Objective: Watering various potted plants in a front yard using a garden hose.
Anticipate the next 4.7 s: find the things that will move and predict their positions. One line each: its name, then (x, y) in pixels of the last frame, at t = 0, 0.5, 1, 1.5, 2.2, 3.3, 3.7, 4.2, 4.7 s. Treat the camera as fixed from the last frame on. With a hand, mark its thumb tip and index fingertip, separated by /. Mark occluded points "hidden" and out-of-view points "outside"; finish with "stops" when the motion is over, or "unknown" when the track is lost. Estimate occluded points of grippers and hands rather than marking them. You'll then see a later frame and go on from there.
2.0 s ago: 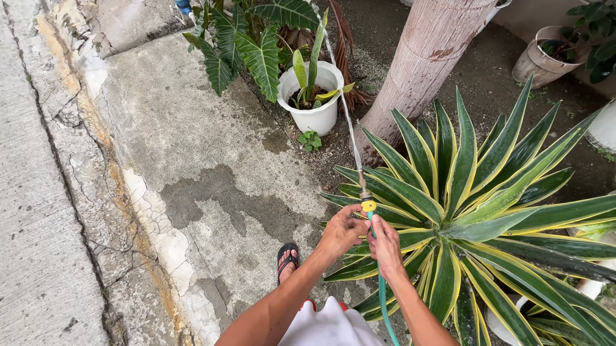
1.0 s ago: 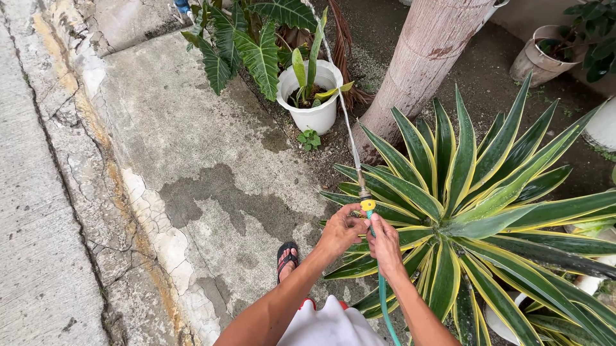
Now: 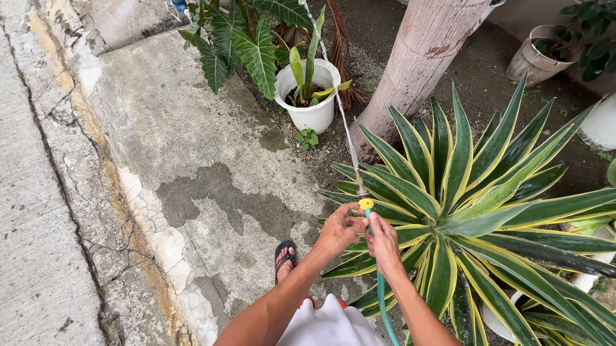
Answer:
green garden hose with yellow spray nozzle: (366, 204) (366, 204) (366, 202) (369, 201) (357, 173) (365, 179) stops
left hand: (367, 222)/(363, 210) (368, 223)/(363, 209) (368, 221)/(363, 207) (369, 219)/(366, 207) (358, 194)/(352, 178) (366, 201)/(359, 182) stops
right hand: (374, 214)/(361, 214) (374, 215)/(361, 215) (375, 213)/(361, 213) (377, 211)/(363, 211) (364, 182)/(351, 182) (373, 188)/(359, 187) (372, 190)/(358, 190) stops

